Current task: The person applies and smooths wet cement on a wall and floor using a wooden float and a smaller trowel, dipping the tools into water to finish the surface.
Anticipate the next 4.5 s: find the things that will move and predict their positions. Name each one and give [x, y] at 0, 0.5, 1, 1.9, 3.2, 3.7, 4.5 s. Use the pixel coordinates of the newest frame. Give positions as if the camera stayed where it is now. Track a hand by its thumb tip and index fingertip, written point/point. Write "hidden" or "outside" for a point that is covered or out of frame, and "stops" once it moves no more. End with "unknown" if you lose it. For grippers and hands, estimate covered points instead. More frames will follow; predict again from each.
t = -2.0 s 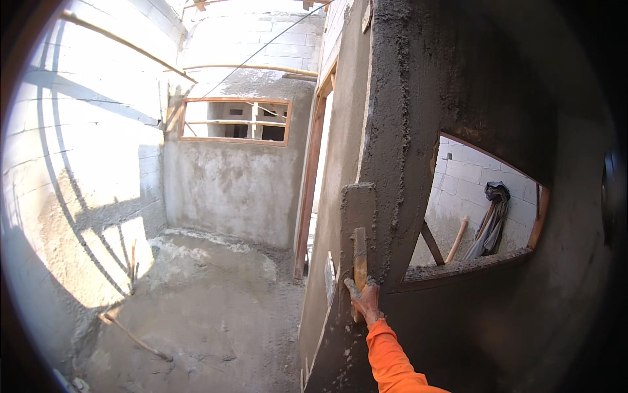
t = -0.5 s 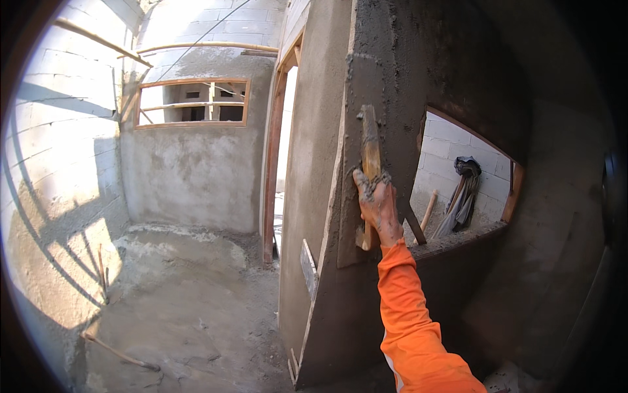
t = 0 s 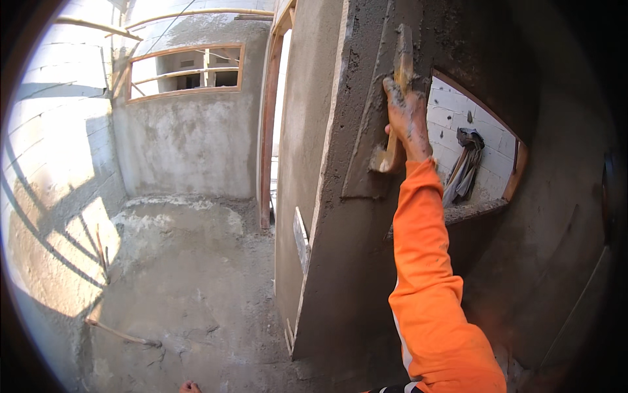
long wooden plastering float: [397, 77] [407, 159] [405, 228] [360, 211] [320, 281] [364, 278] [439, 267]
left hand: [199, 381]/[196, 381] outside outside [208, 382]/[210, 382] outside outside outside
right hand: [394, 83]/[401, 98] [391, 165]/[400, 172] [386, 239]/[395, 237] [344, 241]/[357, 239] [343, 301]/[350, 286] [421, 348]/[419, 341] [446, 302]/[443, 292]

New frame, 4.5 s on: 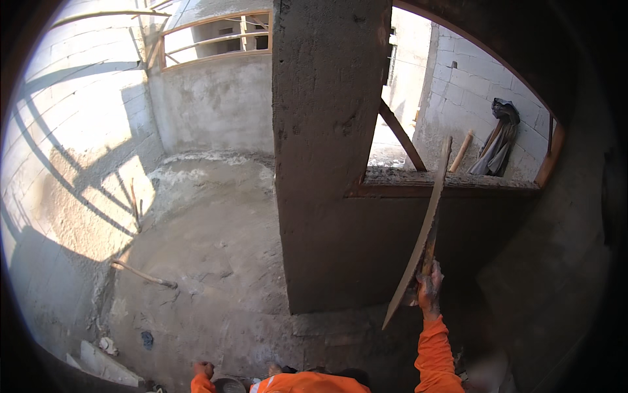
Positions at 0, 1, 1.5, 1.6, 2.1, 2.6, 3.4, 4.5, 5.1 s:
long wooden plastering float: [426, 231] [446, 164] [388, 106] [382, 102] [385, 59] [378, 67] [379, 126] [375, 189] [373, 169]
left hand: [214, 363]/[213, 364] [240, 381]/[240, 382] [227, 366]/[228, 367] [226, 364]/[227, 365] [225, 354]/[226, 356] [224, 350]/[225, 353] [223, 342]/[224, 346] [216, 364]/[217, 369] [214, 359]/[214, 360]
right hand: [428, 274]/[427, 262] [416, 198]/[413, 197] [356, 144]/[363, 153] [351, 139]/[361, 144] [356, 94]/[363, 103] [345, 105]/[357, 114] [346, 159]/[359, 162] [339, 225]/[352, 227] [343, 206]/[355, 208]

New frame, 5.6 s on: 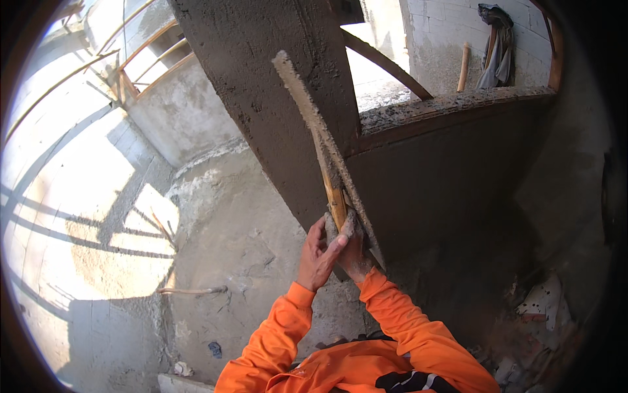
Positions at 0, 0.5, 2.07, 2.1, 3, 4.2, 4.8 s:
long wooden plastering float: [331, 162] [275, 167] [297, 76] [301, 78] [323, 51] [287, 55] outside
left hand: [338, 236]/[331, 222] [307, 194]/[304, 191] [291, 57]/[287, 79] [295, 63]/[290, 85] outside [285, 56]/[292, 72] outside
right hand: [331, 220]/[337, 210] [457, 285]/[455, 278] [451, 291]/[450, 287] [450, 292]/[449, 287] [426, 247]/[423, 241] [332, 180]/[338, 166] [305, 97]/[318, 94]

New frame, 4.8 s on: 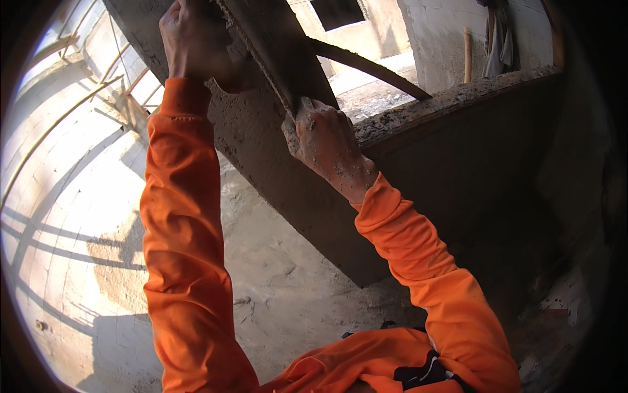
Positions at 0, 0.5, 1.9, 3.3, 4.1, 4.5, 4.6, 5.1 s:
long wooden plastering float: [247, 25] [464, 91] [366, 144] [404, 134] [329, 46] [335, 47] [376, 82] [420, 167]
left hand: outside/[210, 9] [458, 138]/[420, 127] [368, 190]/[374, 197] [368, 262]/[362, 250] [307, 306]/[308, 308] [316, 305]/[317, 308] [317, 305]/[318, 308] [318, 311]/[318, 313]
right hand: [294, 118]/[307, 114] [402, 253]/[410, 242] [356, 239]/[380, 199] [391, 194]/[398, 188] [328, 99]/[343, 100] [334, 99]/[349, 98] [371, 136]/[382, 135] [415, 245]/[431, 236]

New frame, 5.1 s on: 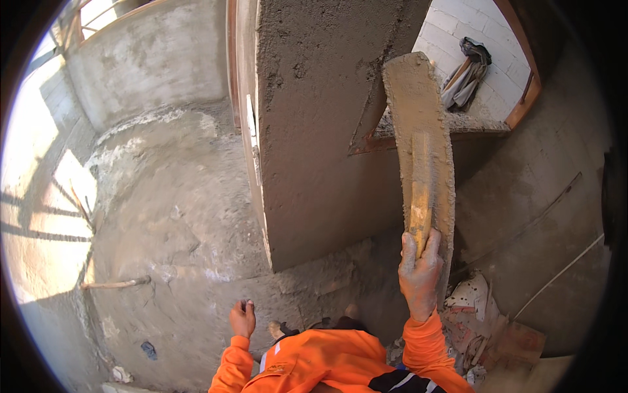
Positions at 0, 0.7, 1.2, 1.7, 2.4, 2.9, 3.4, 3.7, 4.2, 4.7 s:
long wooden plastering float: [423, 172] [418, 191] [419, 187] [420, 187] [414, 222] [433, 211] [410, 231] [425, 193] [408, 208] [394, 229]
left hand: [251, 302]/[249, 304] [241, 300]/[240, 301] [238, 293]/[237, 293] [231, 307]/[229, 308] [218, 325]/[215, 327] stops
right hand: [409, 239]/[419, 232] [404, 255]/[415, 249] [405, 253]/[418, 245] [404, 252]/[419, 246] [411, 276]/[424, 269] [431, 272]/[445, 260] [409, 278]/[422, 270] [419, 256]/[432, 249] [405, 267]/[417, 261] [391, 278]/[404, 271]

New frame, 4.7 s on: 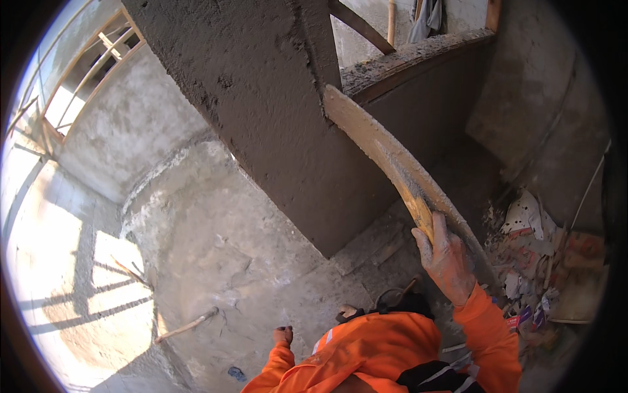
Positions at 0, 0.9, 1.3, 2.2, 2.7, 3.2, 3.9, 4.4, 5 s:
long wooden plastering float: [407, 180] [356, 6] outside [511, 16] [453, 105] [430, 115] [432, 75] [364, 7] [409, 9]
left hand: [289, 326]/[288, 329] [299, 351]/[298, 354] [292, 339]/[293, 342] [299, 306]/[298, 310] [320, 174]/[323, 145] [310, 159]/[313, 131] [318, 252]/[313, 228] [306, 340]/[298, 334] [299, 322]/[293, 319]
right hand: [422, 231]/[433, 220] [332, 59]/[347, 45] outside [483, 2]/[494, 1] [445, 154]/[443, 145] [428, 172]/[426, 163] [409, 126]/[411, 110] [329, 53]/[345, 41] [378, 34]/[390, 25]

